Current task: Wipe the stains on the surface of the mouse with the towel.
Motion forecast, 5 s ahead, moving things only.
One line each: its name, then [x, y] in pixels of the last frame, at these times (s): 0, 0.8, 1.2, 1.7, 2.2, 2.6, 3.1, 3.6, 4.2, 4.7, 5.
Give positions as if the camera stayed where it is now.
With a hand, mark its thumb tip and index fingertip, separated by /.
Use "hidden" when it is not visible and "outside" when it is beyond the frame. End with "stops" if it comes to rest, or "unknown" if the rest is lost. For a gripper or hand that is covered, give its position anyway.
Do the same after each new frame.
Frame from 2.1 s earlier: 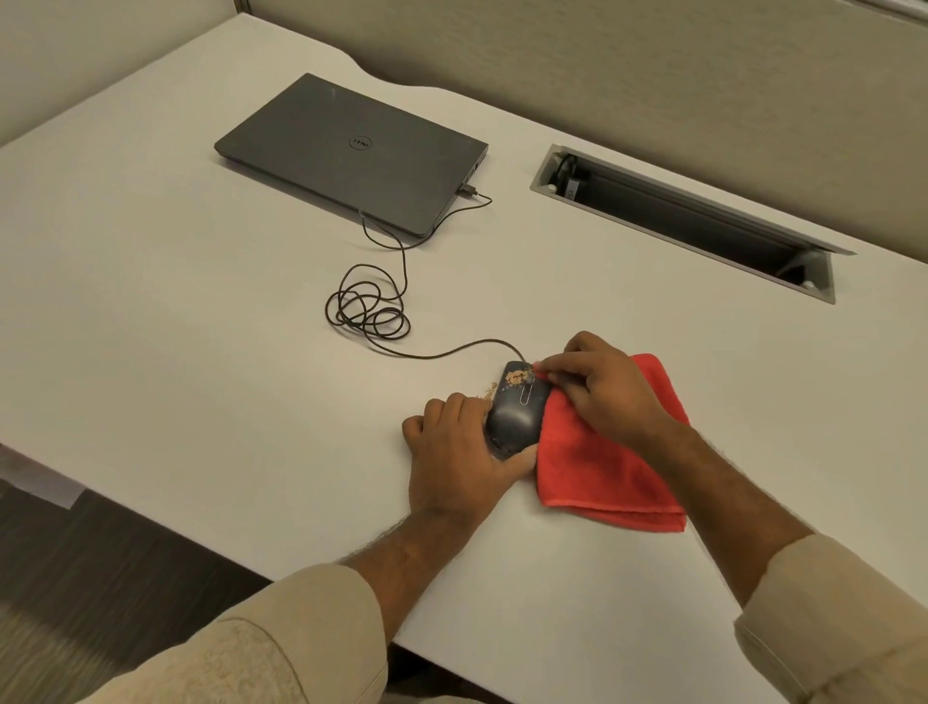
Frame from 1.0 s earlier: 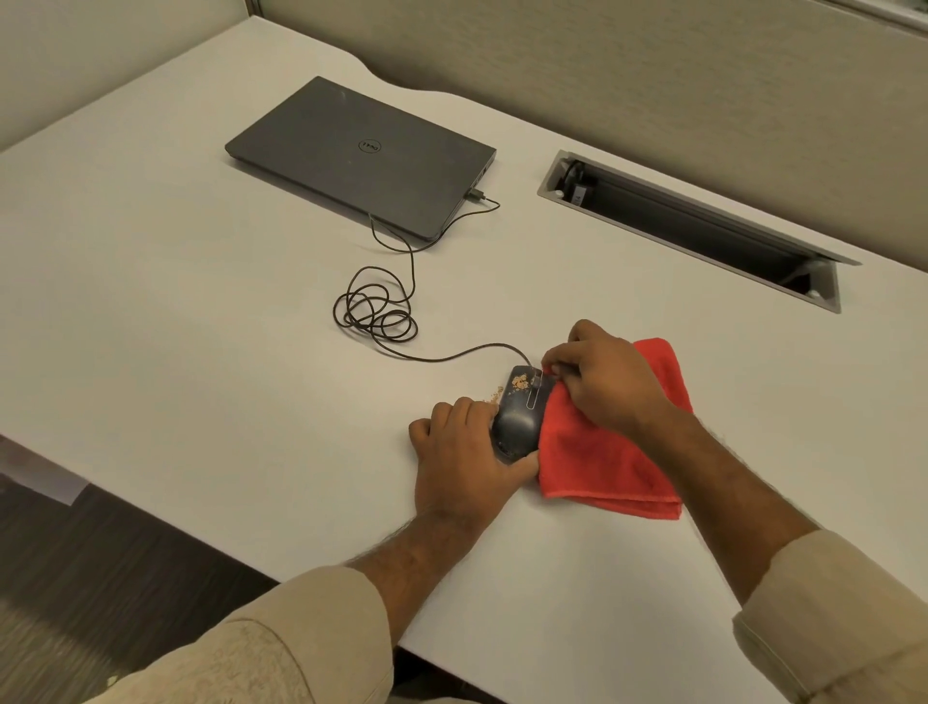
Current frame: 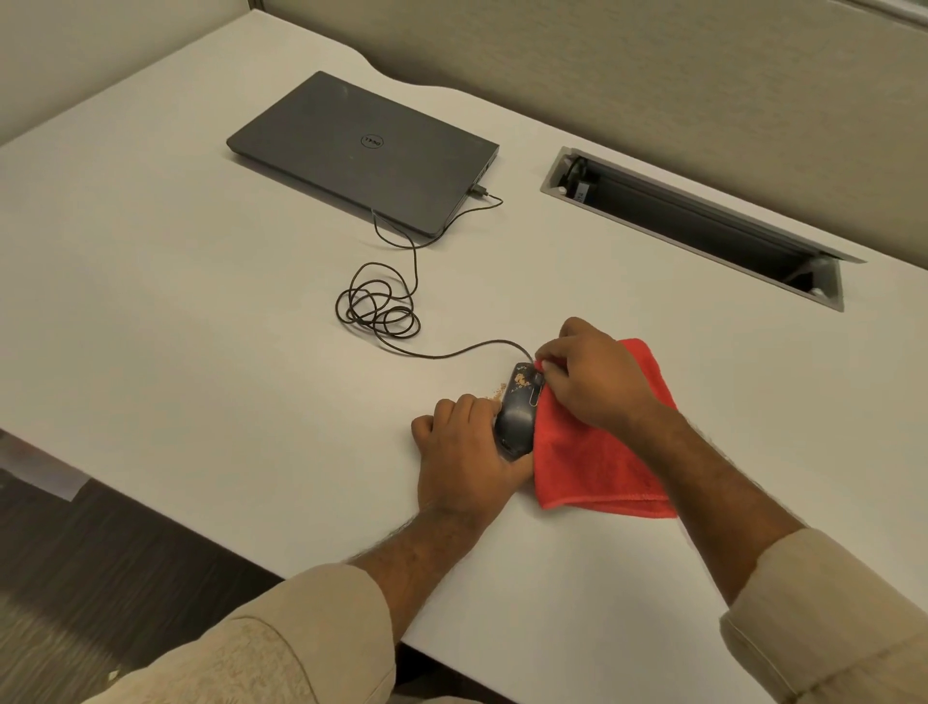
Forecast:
red towel: [603, 435] [592, 443] [595, 443] [619, 462] [617, 469] [623, 468] [626, 469] [625, 478] [621, 492] [611, 491] [610, 472]
right hand: [544, 358]/[535, 363] [525, 372]/[512, 375] [516, 375]/[516, 367] [587, 378]/[575, 358] [569, 382]/[554, 368] [573, 381]/[555, 362] [573, 383]/[553, 368] [569, 395]/[550, 377] [562, 409]/[540, 390] [563, 398]/[539, 385] [578, 373]/[554, 364]

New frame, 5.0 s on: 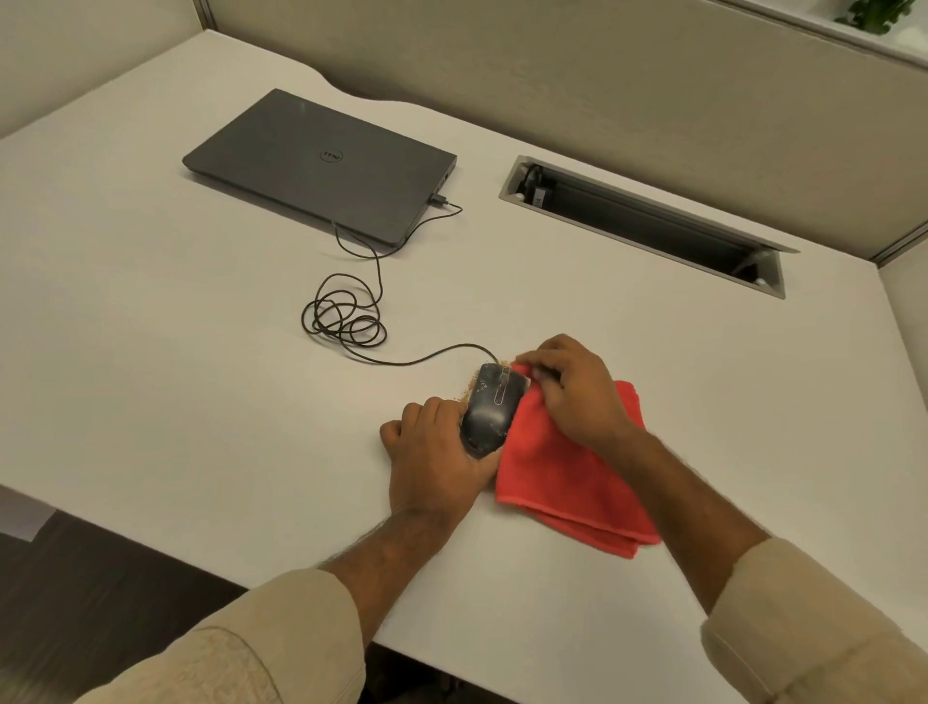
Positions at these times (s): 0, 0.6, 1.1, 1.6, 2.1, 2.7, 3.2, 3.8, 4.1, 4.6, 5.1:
red towel: [576, 462] [575, 450] [569, 454] [568, 466] [566, 448] [555, 438] [548, 424] [559, 449] [573, 440] [586, 460] [602, 472]
left hand: [514, 437]/[466, 427] [512, 437]/[467, 427] [507, 435]/[467, 428] [510, 431]/[467, 427] [506, 433]/[468, 428] [501, 429]/[469, 426] [508, 432]/[468, 423] [509, 435]/[468, 425] [514, 435]/[467, 430] [517, 441]/[466, 431] [492, 414]/[463, 381]
right hand: [541, 369]/[517, 362] [535, 364]/[511, 356] [527, 369]/[503, 364] [521, 383]/[499, 380] [522, 364]/[503, 374] [507, 372]/[479, 383] [492, 378]/[463, 388] [503, 409]/[469, 419] [512, 390]/[488, 392] [518, 399]/[495, 389] [558, 393]/[544, 372]

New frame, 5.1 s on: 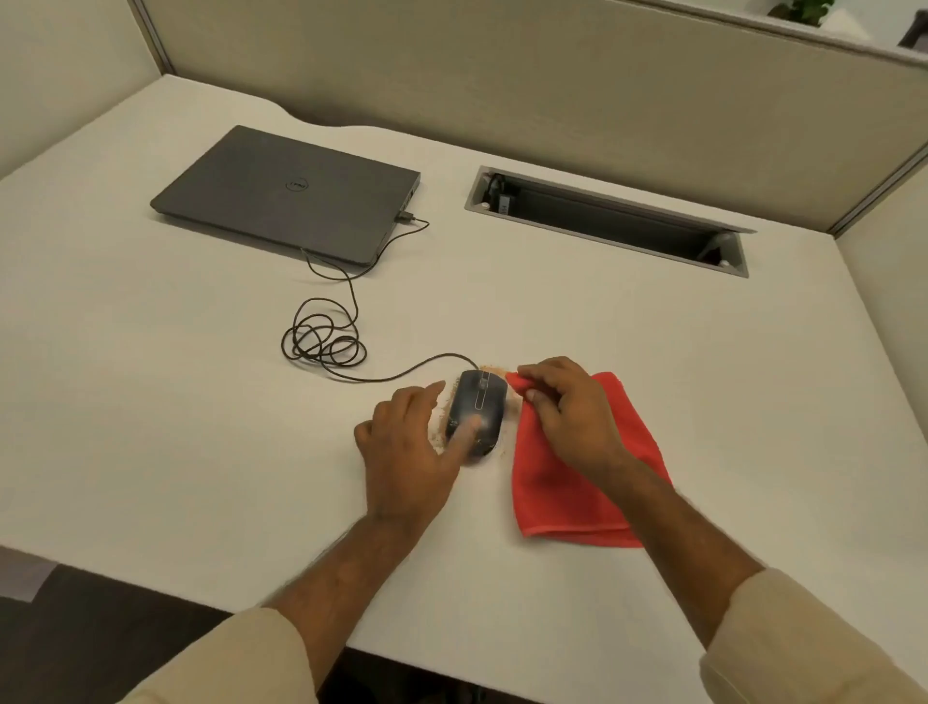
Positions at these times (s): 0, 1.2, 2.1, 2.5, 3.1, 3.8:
red towel: [586, 463] [578, 498] [568, 515] [556, 516] [545, 520] [518, 494]
left hand: [473, 419]/[443, 390] [461, 402]/[480, 390] [462, 398]/[480, 388] [461, 399]/[479, 389] [455, 384]/[482, 387] [420, 369]/[474, 388]
right hand: [536, 391]/[521, 372] [509, 434]/[498, 408] [496, 438]/[483, 422] [483, 444]/[471, 428] [470, 458]/[458, 442] [440, 430]/[432, 435]

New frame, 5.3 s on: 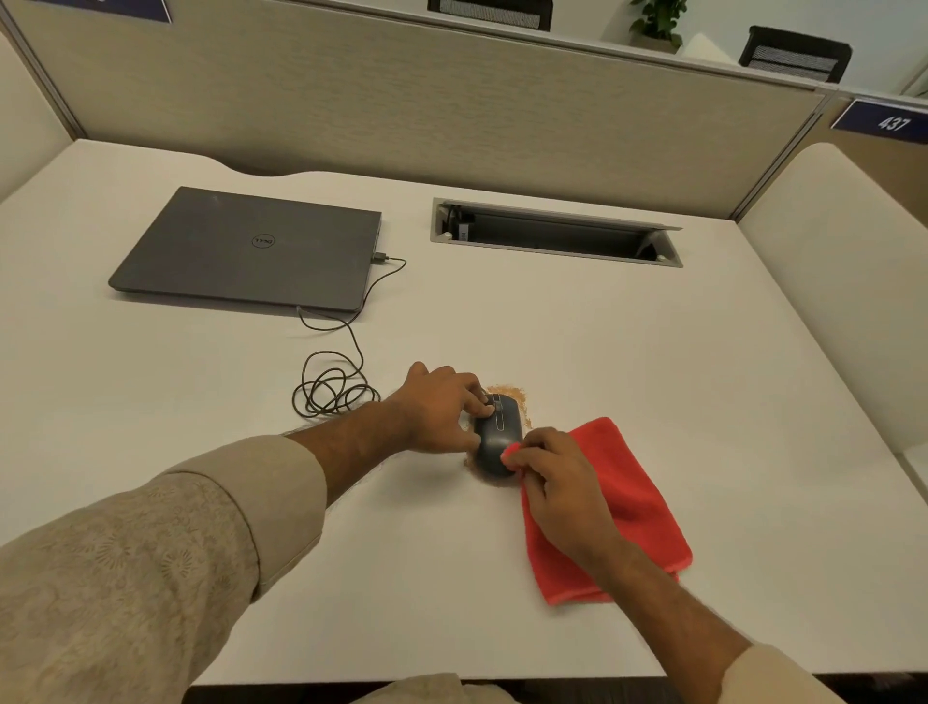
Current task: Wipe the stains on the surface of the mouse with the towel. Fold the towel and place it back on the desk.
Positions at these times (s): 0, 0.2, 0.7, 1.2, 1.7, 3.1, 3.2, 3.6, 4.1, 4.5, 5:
red towel: [602, 512] [608, 525] [599, 510] [608, 508] [611, 452] [497, 307] [498, 315] [496, 334] [563, 345] [654, 318] [713, 300]
left hand: [478, 435]/[492, 409] [496, 450]/[491, 410] [495, 463]/[489, 409] [492, 463]/[491, 410] [528, 432]/[506, 372] [499, 175]/[517, 177] [447, 197]/[459, 200] [440, 298]/[456, 309] [517, 337]/[511, 244] [627, 338]/[601, 252] [685, 325]/[664, 251]
right hand: [530, 467]/[509, 459] [529, 494]/[507, 494] [522, 467]/[495, 456] [536, 443]/[511, 439] [617, 369]/[610, 343] [572, 313]/[545, 303] [569, 312]/[556, 297] [562, 305]/[559, 284] [607, 343]/[617, 294] [694, 333]/[715, 267] [748, 319]/[752, 270]

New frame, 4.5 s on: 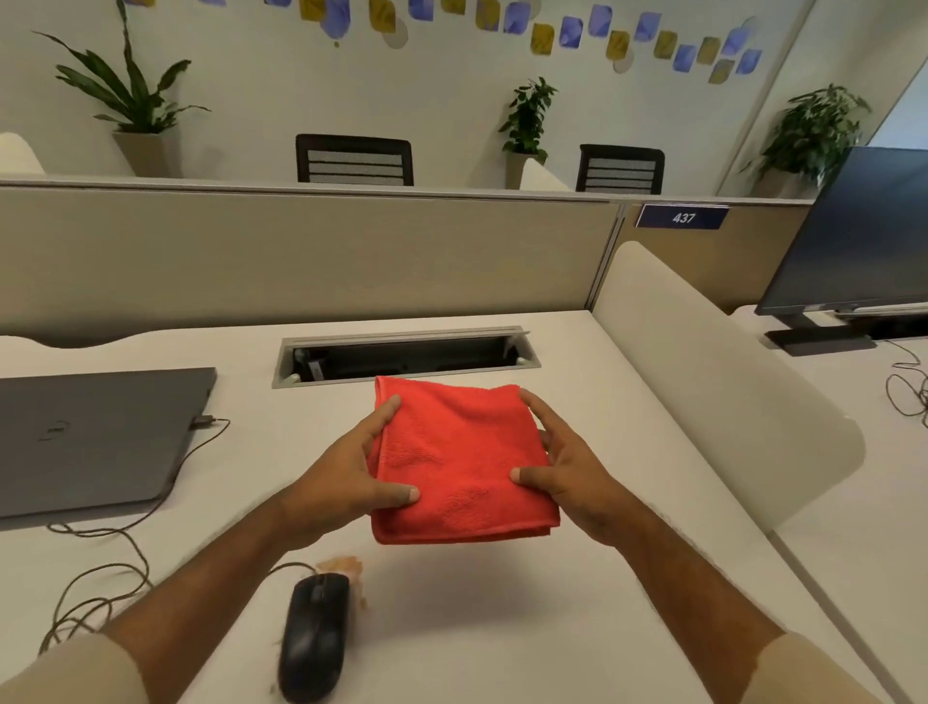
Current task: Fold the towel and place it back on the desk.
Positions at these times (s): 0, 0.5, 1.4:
red towel: [463, 462] [551, 410] [568, 415]
left hand: [424, 500]/[402, 398] [523, 446]/[496, 369] [546, 441]/[516, 400]
right hand: [510, 469]/[517, 395] [590, 424]/[583, 373] [555, 433]/[570, 402]

